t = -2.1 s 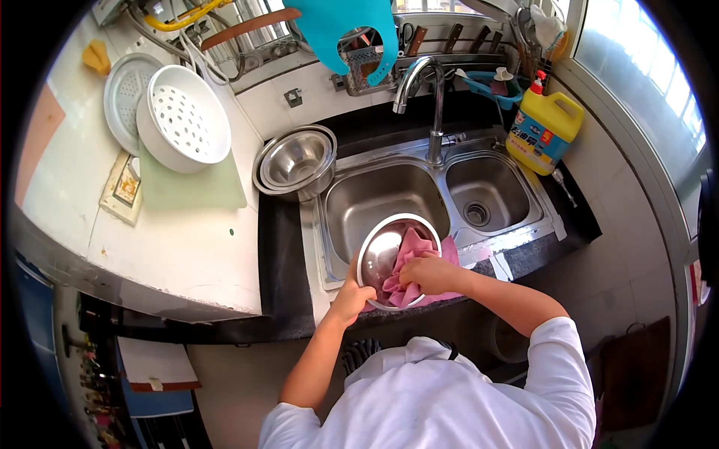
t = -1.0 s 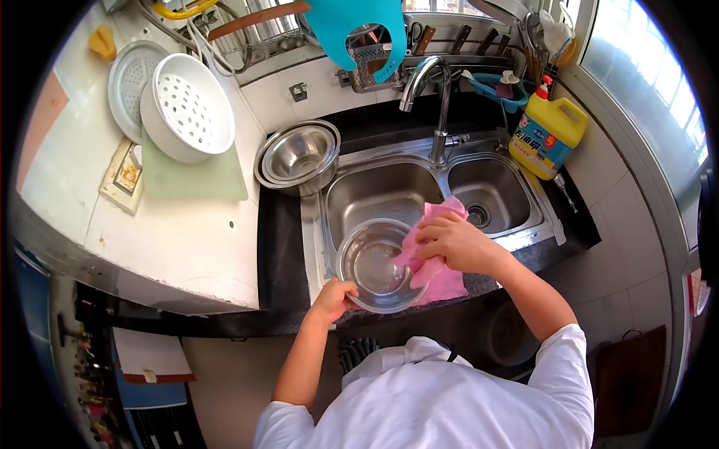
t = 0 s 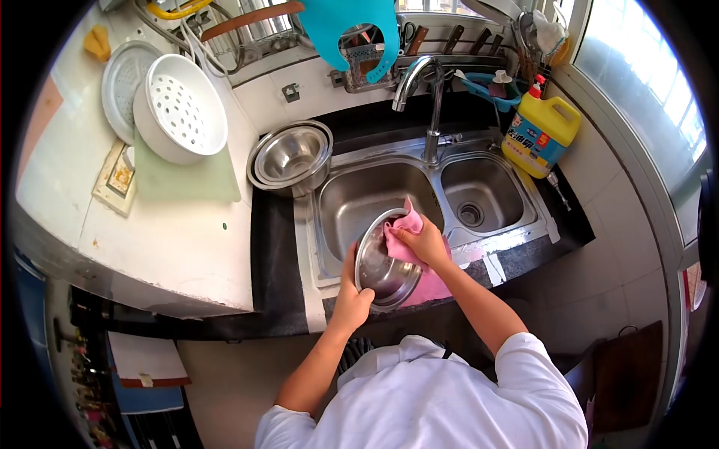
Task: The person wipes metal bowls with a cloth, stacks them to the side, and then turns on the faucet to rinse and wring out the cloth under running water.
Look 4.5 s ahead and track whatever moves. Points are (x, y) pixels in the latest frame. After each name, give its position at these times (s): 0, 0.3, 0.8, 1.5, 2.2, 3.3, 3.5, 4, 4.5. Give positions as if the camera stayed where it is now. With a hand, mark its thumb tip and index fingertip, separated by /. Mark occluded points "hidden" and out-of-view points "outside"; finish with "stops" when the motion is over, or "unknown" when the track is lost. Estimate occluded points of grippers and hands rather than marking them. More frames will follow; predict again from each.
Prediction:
stainless steel bowl: (390, 259) (386, 239) (398, 274) (386, 236) (389, 235) (394, 256) (398, 263) (379, 260) (331, 240)
pink cloth: (406, 236) (399, 253) (395, 243) (403, 254) (397, 258) (377, 270) (401, 288) (416, 232) (341, 275)
left hand: (369, 294)/(357, 246) (374, 285)/(346, 243) (370, 290)/(364, 249) (377, 281)/(348, 247) (368, 281)/(349, 243) (376, 296)/(377, 274) (380, 302)/(381, 279) (359, 289)/(357, 276) (363, 271)/(367, 267)
right hand: (395, 231)/(405, 226) (392, 242)/(390, 236) (395, 247)/(394, 234) (397, 246)/(399, 237) (392, 246)/(391, 241) (383, 283)/(368, 278) (401, 301)/(392, 303) (409, 242)/(402, 234) (349, 305)/(349, 277)

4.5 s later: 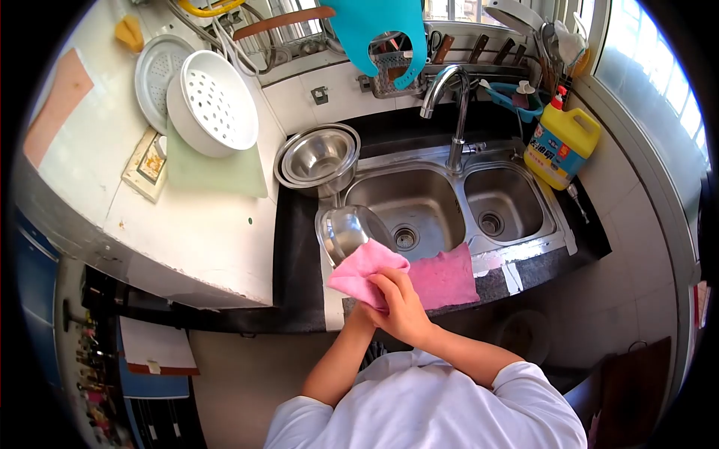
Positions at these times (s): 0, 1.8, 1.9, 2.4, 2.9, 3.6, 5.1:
stainless steel bowl: (355, 240) (342, 248) (342, 252) (367, 281) (355, 280) (359, 295) (361, 243)
pink cloth: (365, 273) (389, 291) (383, 291) (387, 258) (429, 240) (400, 277) (369, 290)
left hand: (385, 272)/(389, 268) (351, 257)/(356, 254) (351, 255)/(359, 250) (411, 280)/(385, 248) (366, 278)/(377, 257) (390, 289)/(387, 266) (392, 267)/(393, 250)
right hand: (370, 303)/(373, 274) (383, 285)/(377, 272) (388, 283)/(383, 266) (382, 246)/(371, 232) (431, 242)/(420, 239) (404, 257)/(385, 255) (377, 288)/(364, 268)

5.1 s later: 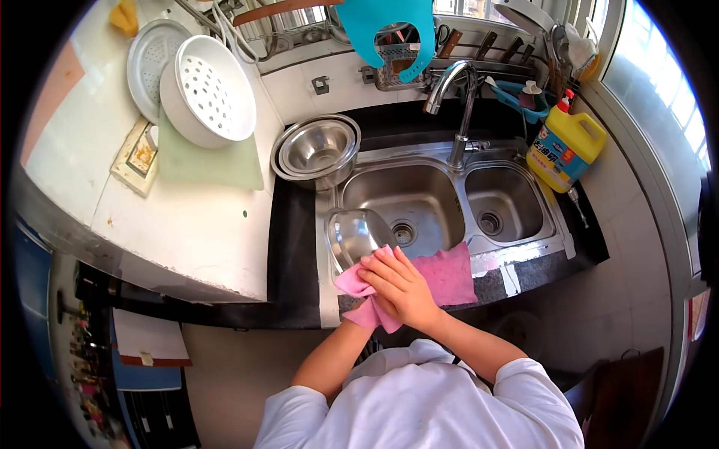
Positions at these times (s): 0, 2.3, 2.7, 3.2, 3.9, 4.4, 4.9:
stainless steel bowl: (361, 241) (354, 245) (363, 261) (369, 278) (377, 296) (382, 283) (387, 269)
pink cloth: (368, 292) (389, 238) (397, 269) (370, 256) (358, 258) (355, 252) (398, 223)
left hand: (391, 268)/(393, 250) (404, 256)/(409, 260) (407, 269)/(416, 262) (402, 278)/(403, 288) (382, 277)/(386, 286) (390, 263)/(398, 264) (378, 277)/(384, 283)
right hand: (376, 290)/(364, 269) (420, 227)/(405, 224) (418, 254)/(411, 249) (372, 221)/(363, 213) (374, 270)/(380, 224) (362, 293)/(390, 241) (423, 202)/(441, 223)

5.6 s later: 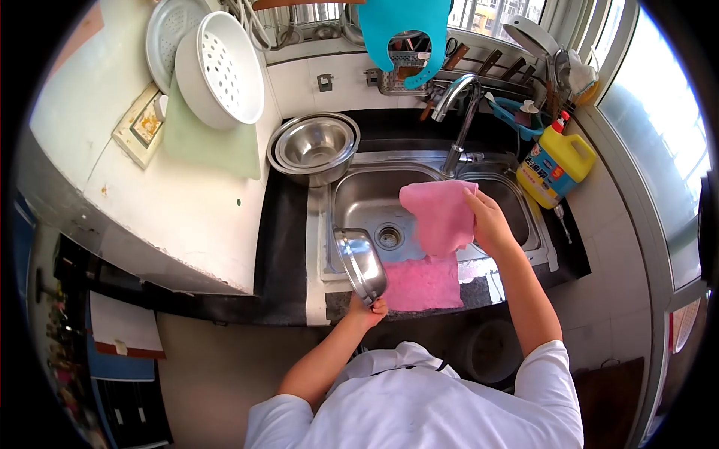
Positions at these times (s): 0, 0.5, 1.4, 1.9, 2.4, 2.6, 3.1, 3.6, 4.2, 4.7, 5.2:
stainless steel bowl: (361, 264) (368, 267) (382, 272) (338, 243) (358, 266) (352, 260) (375, 271) (398, 282) (368, 238) (413, 289) (395, 237)
pink cloth: (439, 214) (357, 244) (415, 265) (374, 269) (399, 259) (394, 270) (387, 266) (429, 258) (439, 275) (412, 264) (399, 257)
left hand: (368, 282)/(372, 291) (383, 279)/(392, 269) (380, 258)/(382, 252) (359, 280)/(371, 261) (381, 257)/(385, 232) (395, 264)/(396, 240) (399, 271)/(399, 255) (393, 259)/(367, 250) (334, 241)/(328, 228) (383, 288)/(392, 260) (369, 274)/(360, 234)
right hand: (467, 190)/(453, 191) (397, 311)/(389, 292) (398, 239)/(382, 234) (366, 293)/(367, 259) (394, 245)/(388, 222) (399, 263)/(398, 239) (383, 259)/(374, 242) (406, 229)/(385, 232) (421, 264)/(422, 251) (396, 261)/(386, 234) (408, 241)/(407, 238)

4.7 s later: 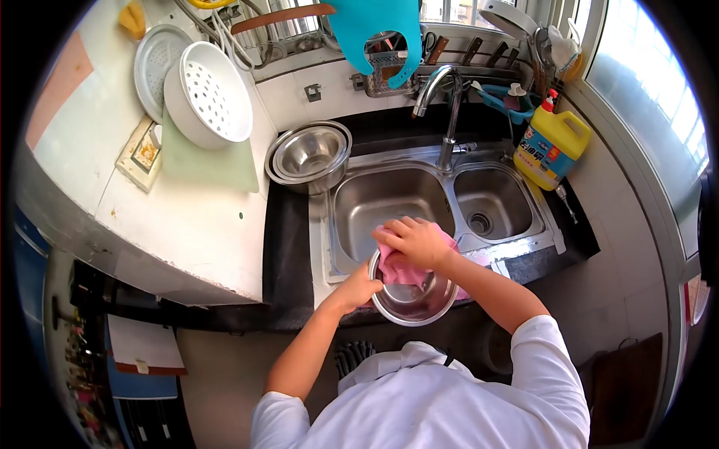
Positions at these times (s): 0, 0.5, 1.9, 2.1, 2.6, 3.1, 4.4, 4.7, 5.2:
stainless steel bowl: (412, 283) (389, 234) (391, 227) (390, 247) (410, 233) (399, 254) (321, 228) (381, 231) (401, 277)
pink cloth: (409, 258) (398, 254) (399, 258) (422, 240) (421, 252) (431, 245) (410, 286) (391, 259) (424, 234)
left hand: (382, 284)/(390, 256) (366, 272)/(354, 234) (383, 279)/(364, 244) (370, 270)/(350, 238) (382, 264)/(369, 239) (379, 268)/(361, 234) (342, 251)/(340, 243) (397, 267)/(404, 265) (399, 282)/(407, 279)
right hand: (393, 257)/(379, 231) (404, 236)/(405, 234) (406, 245)/(404, 238) (421, 235)/(423, 220) (429, 231)/(430, 223) (433, 243)/(431, 224) (411, 284)/(406, 270) (388, 294)/(381, 259) (431, 225)/(409, 225)

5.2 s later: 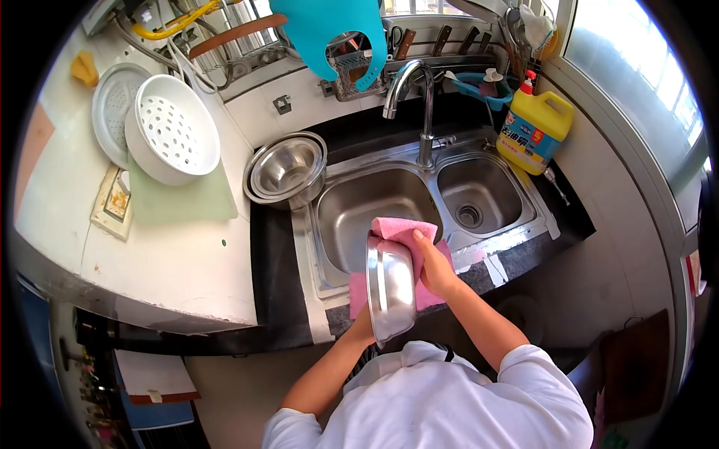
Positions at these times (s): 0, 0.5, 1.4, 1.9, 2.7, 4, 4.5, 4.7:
stainless steel bowl: (390, 287) (349, 263) (350, 293) (321, 276) (359, 290) (386, 293) (365, 262) (353, 269)
pink cloth: (407, 244) (388, 287) (370, 267) (399, 297) (380, 240) (391, 246) (404, 315) (421, 273)
left hand: (388, 294)/(396, 289) (377, 271)/(373, 264) (387, 298)/(401, 297) (354, 272)/(364, 274) (372, 284)/(389, 287) (378, 268)/(364, 263) (339, 243)/(324, 247) (331, 255)/(316, 258)
right hand: (412, 234)/(391, 235) (398, 275)/(376, 279) (374, 267)/(363, 246) (408, 291)/(401, 274) (384, 251)/(371, 240) (396, 239)/(371, 251) (407, 264)/(384, 269) (445, 242)/(419, 243)

